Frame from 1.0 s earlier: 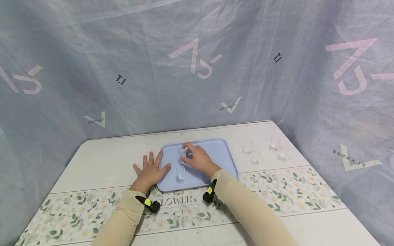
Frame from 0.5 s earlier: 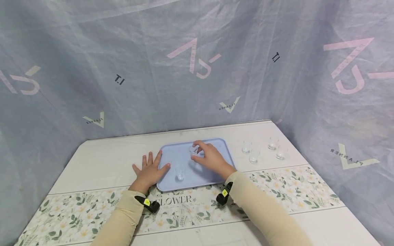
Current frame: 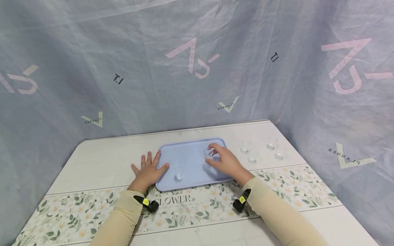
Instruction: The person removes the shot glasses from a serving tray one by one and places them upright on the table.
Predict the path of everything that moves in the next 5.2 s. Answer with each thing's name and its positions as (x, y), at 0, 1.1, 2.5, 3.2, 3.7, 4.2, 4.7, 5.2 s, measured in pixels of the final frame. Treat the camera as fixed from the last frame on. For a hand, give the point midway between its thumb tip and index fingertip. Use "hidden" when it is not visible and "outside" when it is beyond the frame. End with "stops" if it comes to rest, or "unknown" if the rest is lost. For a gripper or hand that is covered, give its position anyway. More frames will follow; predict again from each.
clear shot glass: (209, 156) (246, 165) (288, 161) stops
right hand: (207, 156) (243, 164) (288, 159) (289, 161) (289, 160) (284, 151) (265, 145) (230, 146)

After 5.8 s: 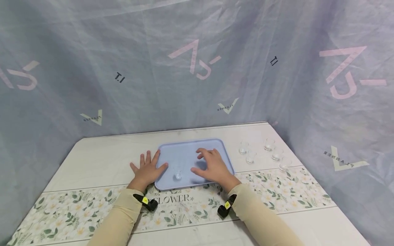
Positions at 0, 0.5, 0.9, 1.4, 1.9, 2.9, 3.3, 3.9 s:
clear shot glass: (177, 174) (177, 174) (178, 172) (180, 170) (201, 165) (243, 165) (255, 166) (262, 167)
right hand: (195, 160) (179, 169) (177, 170) (180, 170) (200, 165) (241, 163) (255, 164) (262, 166)

